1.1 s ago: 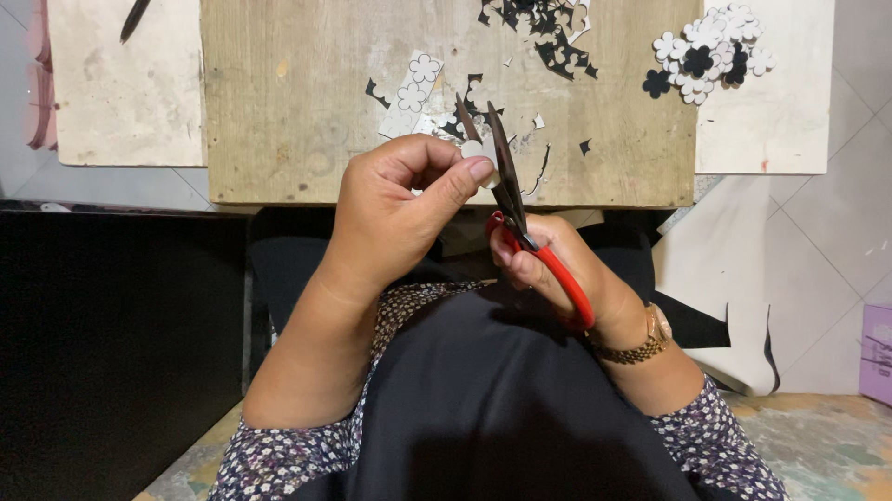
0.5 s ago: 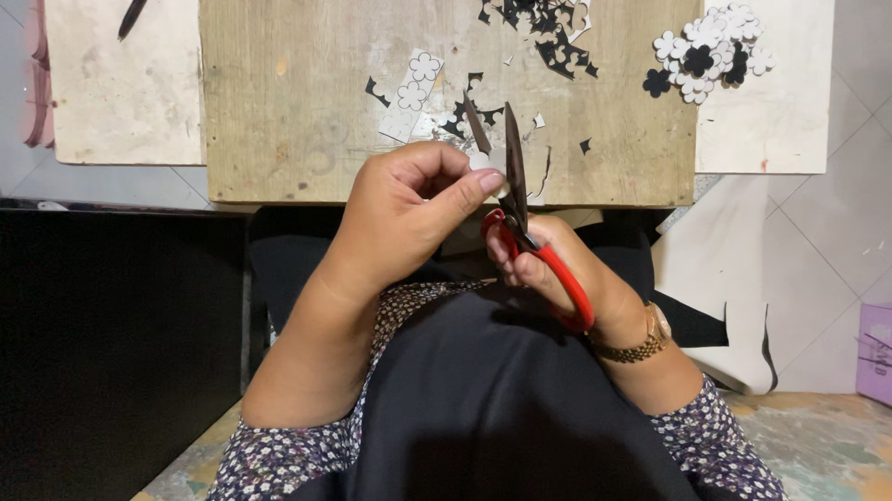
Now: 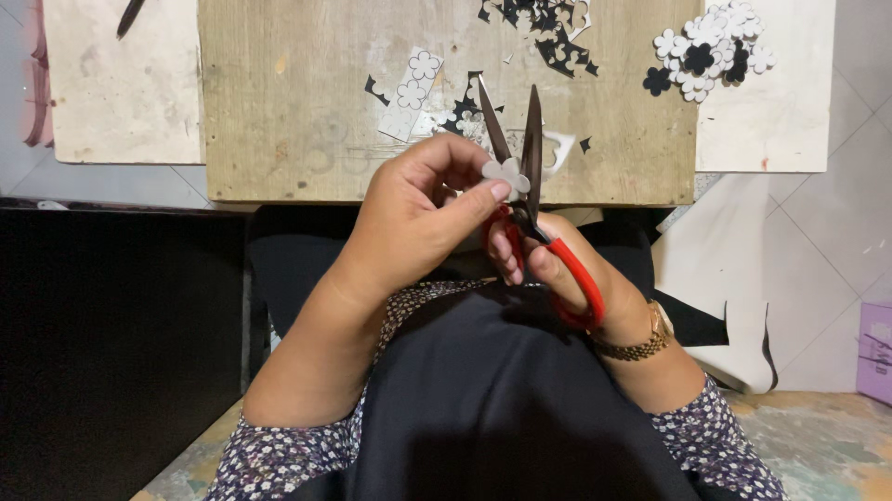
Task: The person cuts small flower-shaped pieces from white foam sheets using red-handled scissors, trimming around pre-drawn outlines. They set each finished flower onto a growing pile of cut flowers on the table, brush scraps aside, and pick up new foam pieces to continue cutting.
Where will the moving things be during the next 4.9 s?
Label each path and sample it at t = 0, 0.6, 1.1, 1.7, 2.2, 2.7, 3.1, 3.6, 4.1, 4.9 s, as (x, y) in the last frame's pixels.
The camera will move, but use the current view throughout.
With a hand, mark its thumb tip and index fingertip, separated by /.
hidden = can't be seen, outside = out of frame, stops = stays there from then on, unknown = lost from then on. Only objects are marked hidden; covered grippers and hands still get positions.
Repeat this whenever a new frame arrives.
red-handled scissors: (528, 223) (530, 214) (534, 207) (531, 208) (527, 193) (569, 143) (714, 89) (627, 138) (550, 35) (710, 190)
small foam flower with black backing: (506, 177) (517, 178) (524, 168) (513, 164) (497, 140) (518, 167) (642, 62) (669, 97) stops
white foam strip with flower outlines: (411, 93) (411, 93) (411, 93) (411, 93) (411, 93) (411, 93) (411, 93) (423, 78) (447, 74) (548, 27)
small bunch of black and white foam scraps: (467, 117) (467, 117) (467, 117) (467, 117) (467, 117) (467, 117) (467, 117) (467, 117) (495, 68) outside
left hand: (497, 187)/(492, 185) (510, 183)/(504, 188) (514, 178)/(508, 185) (500, 163)/(500, 165) (483, 132)/(479, 132) (513, 162)/(514, 165) (488, 177)/(475, 159) (425, 88)/(400, 75) (442, 72)/(425, 49) (556, 52)/(544, 48)
right hand: (538, 257)/(501, 260) (529, 248)/(503, 246) (528, 240)/(510, 243) (526, 239)/(515, 245) (530, 220)/(518, 237) (530, 171)/(527, 176) (671, 88)/(652, 97) (589, 149)/(573, 169) (513, 31)/(525, 54) (672, 181)/(648, 194)

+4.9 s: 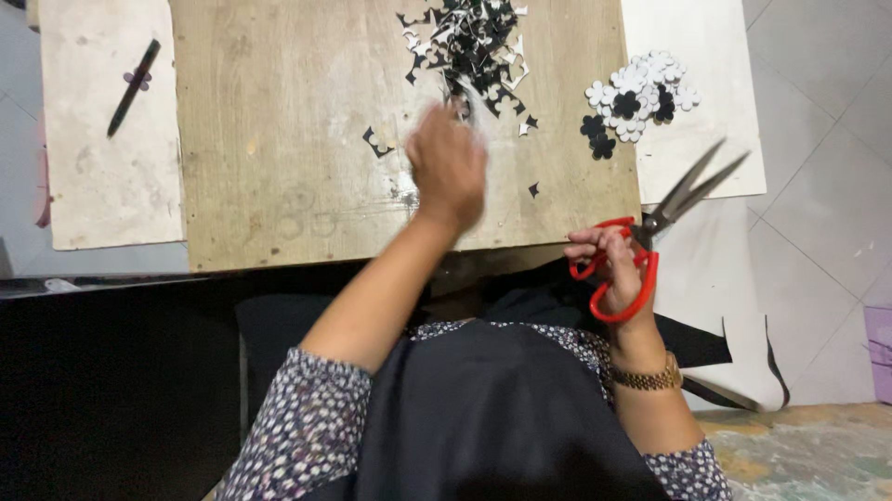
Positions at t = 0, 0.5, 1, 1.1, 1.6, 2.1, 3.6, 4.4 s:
red-handled scissors: (649, 227) (633, 199) (637, 43) (627, 66) (527, 202) (489, 226) stops
white foam strip with flower outlines: (474, 106) (496, 92) (464, 100) (460, 115) (425, 155) (411, 209) (440, 222) (438, 226)
small bunch of black and white foam scraps: (461, 92) (420, 78) stops
left hand: (491, 120)/(482, 117) (493, 99)/(500, 105) (454, 133)/(460, 122) (457, 131)/(466, 128) (433, 154)/(432, 140) (433, 177)/(433, 178) (451, 179)/(447, 193) (450, 181)/(442, 194)
right hand: (614, 221)/(597, 233) (590, 207)/(571, 216) (502, 94)/(526, 78) (502, 108)/(523, 81) (471, 255)/(475, 201) (466, 295)/(454, 247) (468, 264)/(456, 235) (469, 269)/(459, 248)

